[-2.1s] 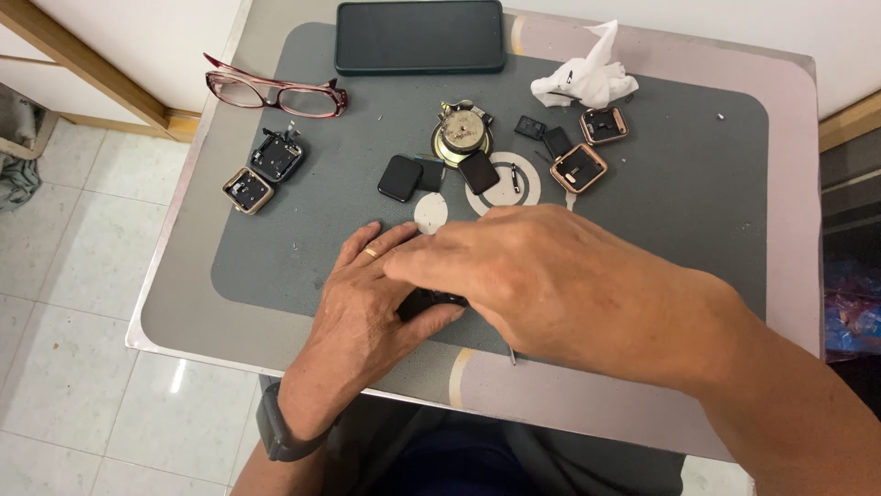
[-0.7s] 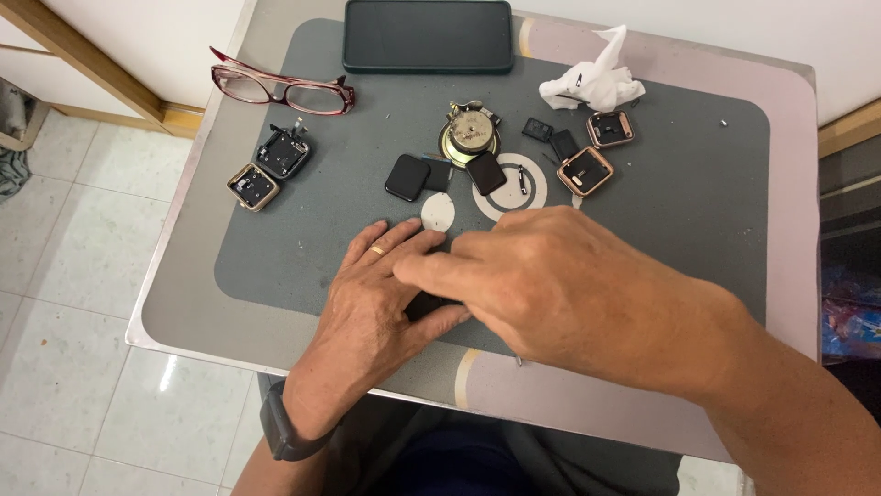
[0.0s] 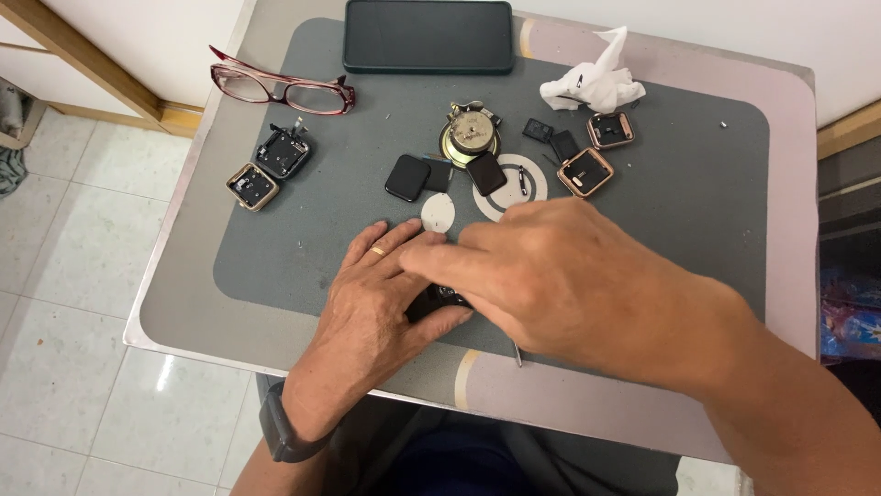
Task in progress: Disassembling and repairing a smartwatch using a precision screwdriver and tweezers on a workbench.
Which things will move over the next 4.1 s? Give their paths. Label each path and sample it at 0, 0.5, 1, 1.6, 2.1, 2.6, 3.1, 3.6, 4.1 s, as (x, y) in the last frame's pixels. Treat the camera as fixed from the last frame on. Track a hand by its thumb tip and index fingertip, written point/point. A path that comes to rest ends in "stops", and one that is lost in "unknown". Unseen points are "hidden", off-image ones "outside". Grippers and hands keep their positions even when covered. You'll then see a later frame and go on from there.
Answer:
right hand: (477, 259)/(412, 257) (433, 301)/(407, 260) (469, 261)/(400, 259) (482, 260)/(417, 248) (458, 271)/(427, 258) (463, 275)/(436, 283) (470, 252)/(521, 301) (495, 276)/(436, 284) (452, 267)/(452, 267)

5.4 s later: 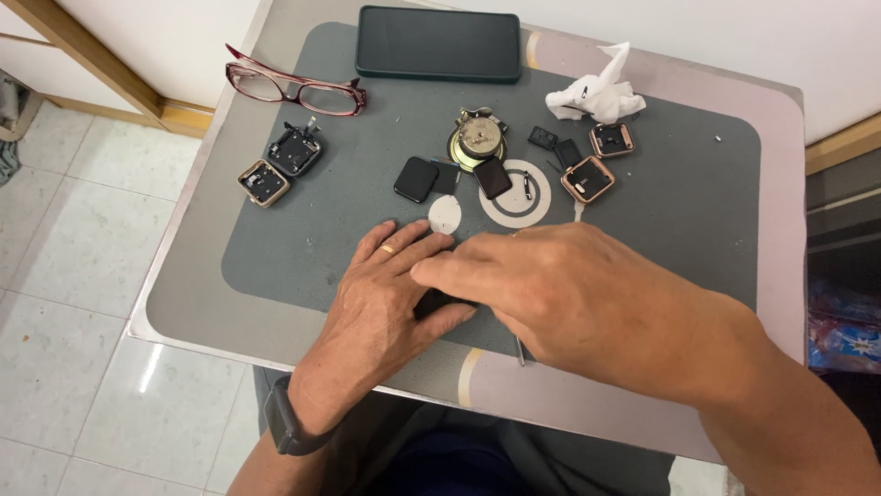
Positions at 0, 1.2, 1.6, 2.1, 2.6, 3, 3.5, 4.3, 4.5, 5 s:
right hand: (512, 286)/(423, 278) (453, 267)/(433, 256) (453, 254)/(465, 268) (472, 265)/(404, 251) (438, 262)/(442, 251) (443, 258)/(446, 249) (460, 248)/(419, 236) (492, 256)/(400, 243) (443, 253)/(415, 230) (500, 266)/(424, 259)

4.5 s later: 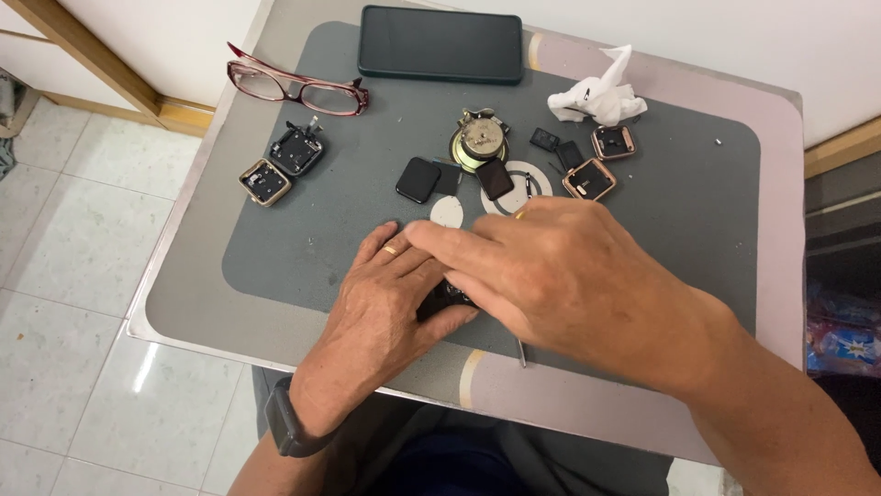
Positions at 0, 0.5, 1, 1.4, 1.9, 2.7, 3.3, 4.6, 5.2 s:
right hand: (448, 254)/(421, 230) (505, 267)/(428, 260) (448, 262)/(459, 250) (461, 249)/(469, 257) (506, 292)/(421, 285) (492, 264)/(431, 257) (485, 255)/(428, 251) (476, 254)/(455, 240) (463, 267)/(444, 255)

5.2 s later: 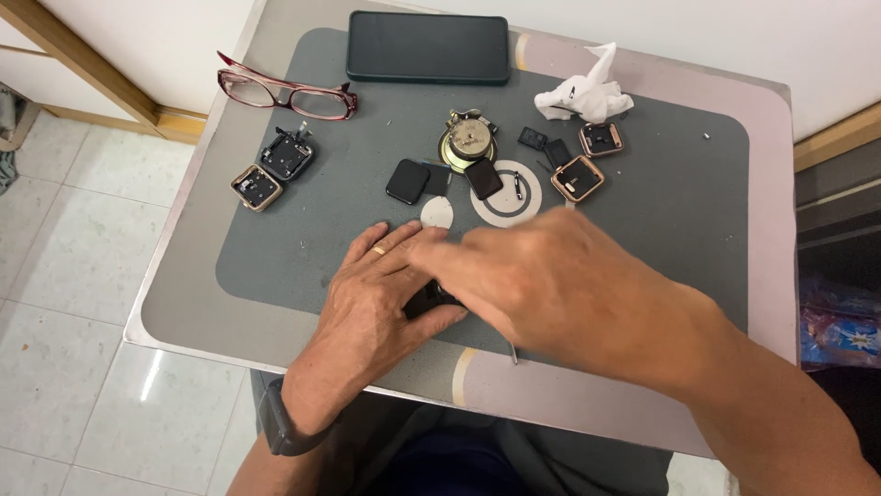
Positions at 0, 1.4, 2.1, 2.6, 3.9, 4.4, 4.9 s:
left hand: (463, 312)/(450, 253) (465, 313)/(444, 252) (462, 312)/(444, 248) (461, 313)/(449, 258) (469, 313)/(460, 254) (469, 315)/(453, 263) (472, 313)/(459, 269)
right hand: (446, 267)/(427, 256) (484, 261)/(415, 259) (489, 283)/(419, 272) (454, 251)/(444, 250) (464, 259)/(441, 250) (465, 265)/(442, 256) (462, 266)/(449, 265)

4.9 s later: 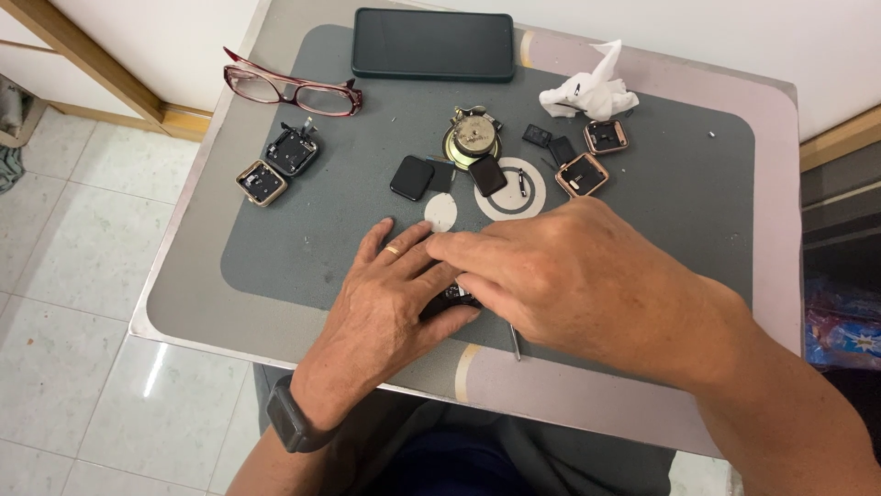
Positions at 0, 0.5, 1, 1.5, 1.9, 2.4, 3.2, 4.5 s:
right hand: (465, 261)/(452, 260) (468, 255)/(453, 257) (472, 256)/(447, 251) (468, 267)/(441, 256) (466, 266)/(442, 260) (467, 264)/(437, 256) (484, 253)/(514, 298) (499, 266)/(431, 258)

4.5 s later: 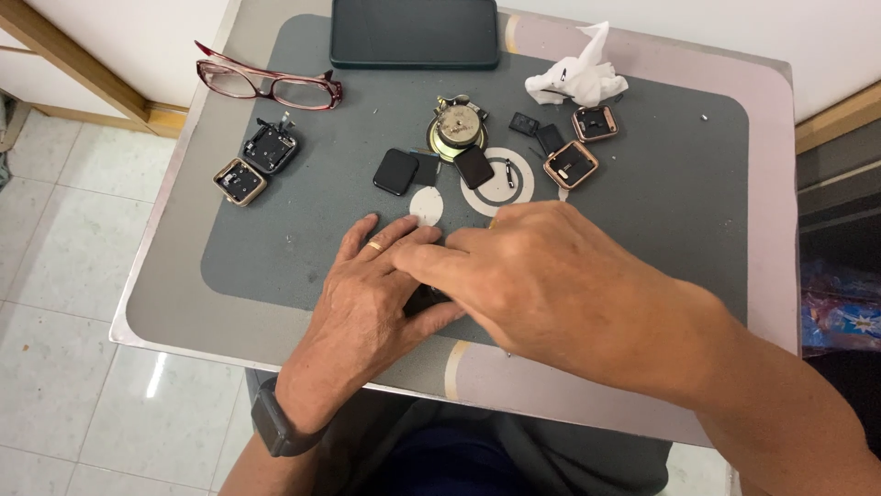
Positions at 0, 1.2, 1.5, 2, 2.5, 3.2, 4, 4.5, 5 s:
right hand: (484, 262)/(412, 256) (451, 252)/(418, 241) (458, 239)/(489, 282) (489, 282)/(416, 290) (449, 248)/(488, 273) (460, 252)/(408, 245) (468, 291)/(403, 266) (451, 245)/(441, 262) (477, 242)/(416, 250)

